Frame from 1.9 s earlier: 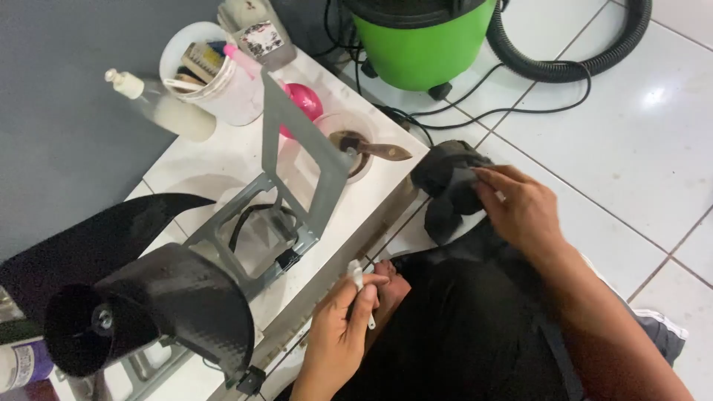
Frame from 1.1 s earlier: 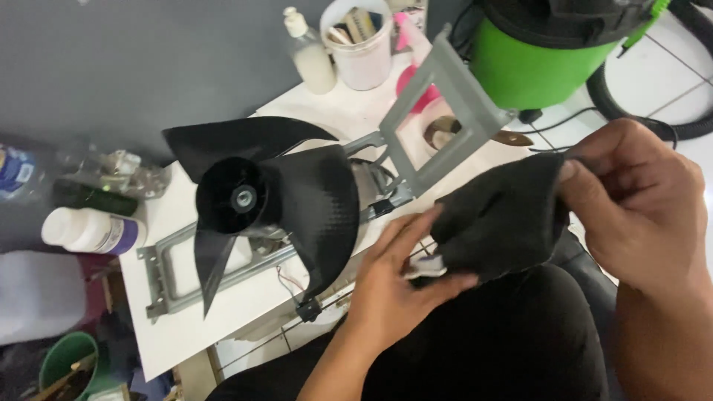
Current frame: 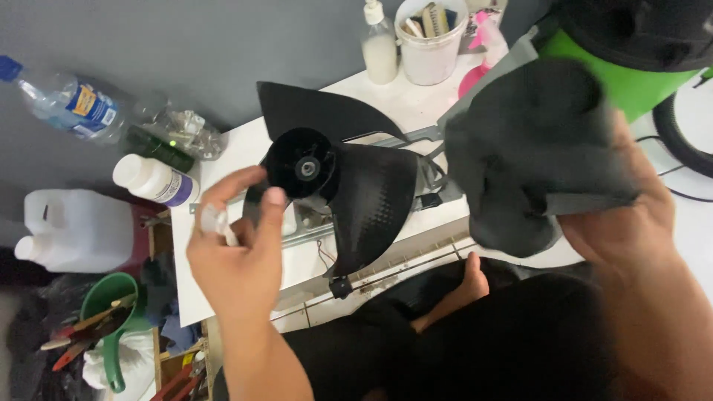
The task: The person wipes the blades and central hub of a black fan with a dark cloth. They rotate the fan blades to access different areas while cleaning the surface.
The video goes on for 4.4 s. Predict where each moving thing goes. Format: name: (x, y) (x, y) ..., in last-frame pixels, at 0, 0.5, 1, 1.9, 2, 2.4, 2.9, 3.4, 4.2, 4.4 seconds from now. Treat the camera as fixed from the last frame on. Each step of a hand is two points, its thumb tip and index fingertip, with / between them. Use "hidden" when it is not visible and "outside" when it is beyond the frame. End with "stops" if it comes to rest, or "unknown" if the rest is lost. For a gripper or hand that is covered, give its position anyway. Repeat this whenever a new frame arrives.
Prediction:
dark grey cloth: (533, 154) (465, 142) (390, 184) (375, 153) (360, 155) (375, 162) (378, 178) (378, 183) (375, 192) (372, 170)
white toothbrush with blue bristles: (221, 225) (281, 224) (283, 222) stops
left hand: (271, 191)/(258, 179) (298, 220)/(268, 180) stops
right hand: (585, 183)/(577, 116) (474, 193)/(467, 163) (416, 256)/(374, 220) (443, 172)/(392, 143) (405, 154)/(364, 144) (371, 215)/(354, 189) (355, 224)/(347, 203) (351, 228)/(348, 219) (351, 230)/(354, 223) (365, 196)/(369, 175)

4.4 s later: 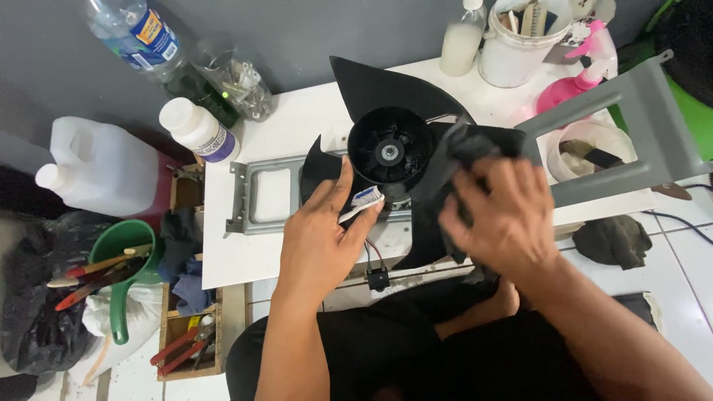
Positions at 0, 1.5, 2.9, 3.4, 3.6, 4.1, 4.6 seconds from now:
dark grey cloth: (462, 167) (447, 231) (421, 239) (432, 224) (474, 192) (452, 178) (453, 146)
right hand: (448, 193)/(457, 172) (443, 278)/(437, 263) (451, 262)/(417, 243) (472, 252)/(435, 225) (503, 170)/(479, 155) (455, 181)/(444, 168) (452, 166)/(444, 151)

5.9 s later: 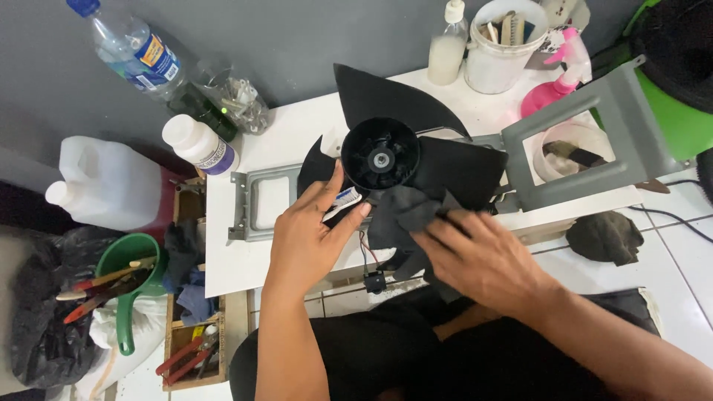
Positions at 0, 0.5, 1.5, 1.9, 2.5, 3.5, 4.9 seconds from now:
dark grey cloth: (410, 223) (394, 242) (415, 216) (419, 280) (404, 177) (416, 152) (442, 186)
white toothbrush with blue bristles: (343, 205) (349, 205) (359, 222) (375, 206) (384, 228) (363, 219) (354, 218)
left hand: (363, 208)/(343, 162) (364, 205)/(341, 161) (363, 197)/(357, 160) (375, 211)/(380, 170) (398, 237)/(391, 170) (382, 233)/(386, 182) (376, 235)/(385, 185)
right hand: (431, 260)/(410, 229) (410, 258)/(398, 246) (435, 232)/(432, 214) (445, 289)/(441, 262) (412, 207)/(413, 193) (428, 155)/(422, 126) (477, 175)/(455, 160)

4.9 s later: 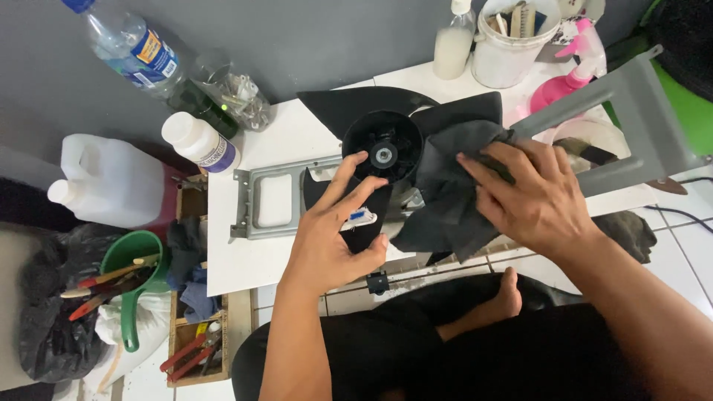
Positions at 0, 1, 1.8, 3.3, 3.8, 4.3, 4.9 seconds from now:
dark grey cloth: (448, 187) (453, 183) (439, 206) (465, 229) (437, 219) (431, 182) (433, 248)
right hand: (484, 176)/(462, 160) (474, 160)/(453, 145) (454, 226)/(441, 216) (475, 215)/(457, 182) (445, 211)/(432, 185) (440, 180)/(439, 165) (440, 318)/(431, 268)

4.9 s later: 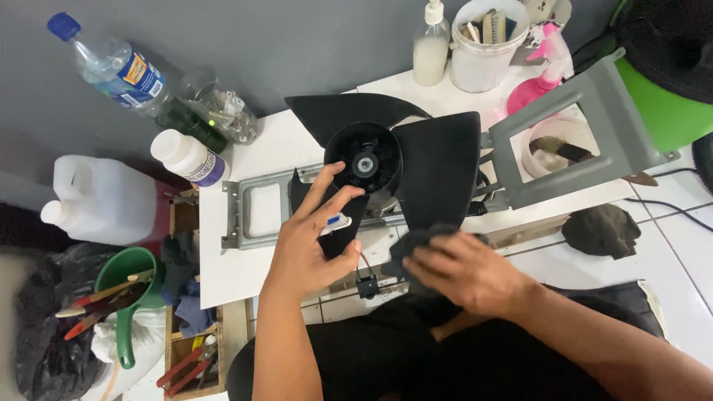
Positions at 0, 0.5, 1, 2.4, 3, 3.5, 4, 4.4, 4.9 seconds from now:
dark grey cloth: (418, 251) (436, 183) (450, 161) (413, 268) (507, 185) (437, 125) (418, 187) (415, 201) (416, 202)
white toothbrush with blue bristles: (334, 224) (332, 225) (333, 223) (397, 217) (376, 224) (366, 244) (359, 234) stops
left hand: (356, 245)/(363, 192) (359, 242)/(363, 191) (361, 244)/(364, 190) (386, 202)/(375, 172) (405, 224)/(353, 172) (362, 234)/(357, 181) (347, 240)/(357, 188) (355, 220)/(360, 185) (356, 219)/(363, 184)
right hand: (428, 319)/(417, 270) (448, 191)/(437, 173) (467, 155)/(459, 139) (434, 278)/(413, 262) (523, 163)/(526, 142) (445, 120)/(442, 97) (412, 206)/(402, 196) (410, 215)/(401, 210) (415, 201)/(414, 196)

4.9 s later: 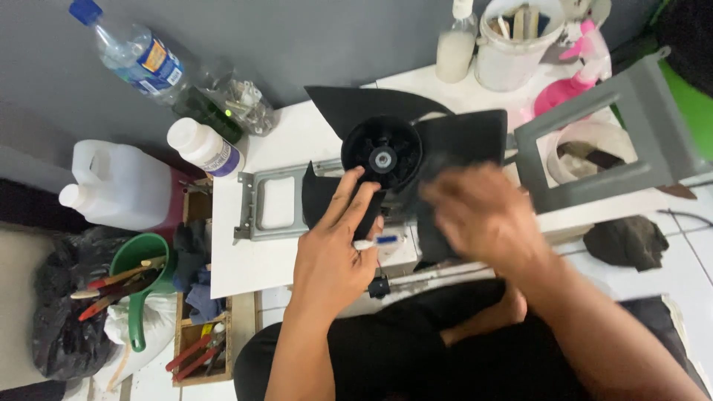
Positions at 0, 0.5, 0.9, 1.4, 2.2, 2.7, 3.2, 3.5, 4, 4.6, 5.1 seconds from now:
dark grey cloth: (435, 206) (444, 172) (452, 172) (460, 179) (479, 177) (500, 197) (434, 254) (429, 254) (430, 226) (453, 234) (425, 238)
white toothbrush with blue bristles: (378, 242) (379, 242) (377, 241) (375, 241) (373, 241) (366, 236) (367, 237) (369, 237) (368, 237) (369, 235) (358, 232)
right hand: (433, 205)/(433, 200) (451, 165)/(445, 141) (470, 162)/(462, 142) (471, 185)/(463, 168) (491, 169)/(483, 153) (503, 189)/(496, 175) (437, 269)/(439, 269) (433, 272)/(432, 272) (432, 238)/(429, 234) (452, 226)/(443, 213) (433, 278)/(414, 259)

